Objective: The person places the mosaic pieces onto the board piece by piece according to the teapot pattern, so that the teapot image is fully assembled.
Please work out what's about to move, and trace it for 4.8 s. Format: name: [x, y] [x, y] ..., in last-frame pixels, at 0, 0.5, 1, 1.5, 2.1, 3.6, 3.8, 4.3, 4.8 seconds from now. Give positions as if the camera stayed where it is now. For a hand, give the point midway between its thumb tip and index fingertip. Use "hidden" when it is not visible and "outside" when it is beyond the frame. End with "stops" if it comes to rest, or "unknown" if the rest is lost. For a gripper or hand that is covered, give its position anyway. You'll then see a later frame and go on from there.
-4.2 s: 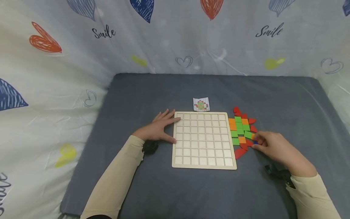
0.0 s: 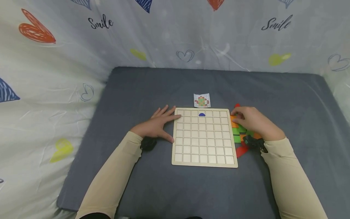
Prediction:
orange square tile: [233, 118] [234, 118] [229, 115] [211, 116] [203, 119] stops
right hand: [230, 118] [232, 119] [227, 113] [211, 116] [202, 118] [202, 121] [202, 121] [215, 113] [236, 107]

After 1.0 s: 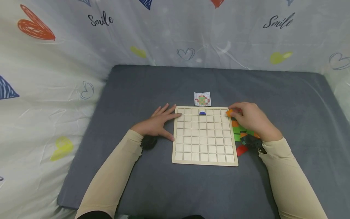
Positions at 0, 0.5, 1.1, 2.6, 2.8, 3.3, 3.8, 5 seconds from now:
orange square tile: [230, 113] [211, 115] [203, 117] stops
right hand: [228, 112] [211, 115] [202, 116] [203, 120] [202, 120] [215, 112] [237, 106] [241, 106]

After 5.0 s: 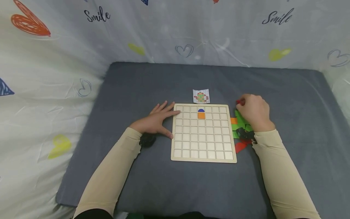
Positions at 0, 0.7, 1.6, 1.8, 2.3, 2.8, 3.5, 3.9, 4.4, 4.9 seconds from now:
red quarter-circle tile: [239, 102] [219, 108] [208, 116] stops
red quarter-circle tile: [239, 107] [239, 107] [239, 107] [239, 107] hidden hidden [236, 108] [222, 107] [199, 110] [194, 116]
right hand: [240, 103] [218, 108] [207, 117] [207, 117] [218, 111] [238, 104] [235, 107] [222, 107] [199, 110] [192, 114]

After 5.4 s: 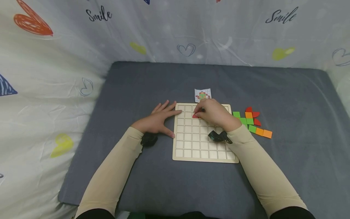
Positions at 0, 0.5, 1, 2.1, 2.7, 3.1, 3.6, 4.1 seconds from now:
green square tile: [237, 114] hidden hidden [238, 116] [219, 119] [208, 120] [196, 121] [195, 122]
right hand: [193, 115] [205, 114] [225, 114] [239, 116] [220, 120] [209, 120] [197, 121] [196, 122]

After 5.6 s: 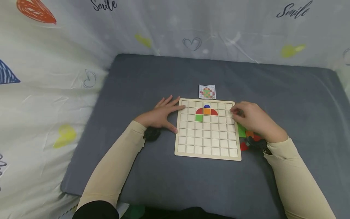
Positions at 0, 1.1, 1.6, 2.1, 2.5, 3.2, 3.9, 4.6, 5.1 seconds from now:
green square tile: hidden [249, 121] [233, 116] [214, 116] [207, 117] stops
right hand: [230, 114] [245, 120] [232, 117] [214, 115] [206, 116] [205, 118] [217, 115] [239, 126] [238, 124]

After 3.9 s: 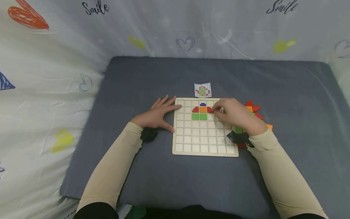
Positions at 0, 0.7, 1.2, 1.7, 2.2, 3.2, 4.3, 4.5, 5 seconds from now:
green square tile: [238, 130] [238, 130] [238, 130] [238, 130] [239, 129] [226, 119] [211, 117] stops
right hand: [213, 113] [235, 122] [235, 121] [237, 126] [237, 131] [226, 120] [210, 115] stops

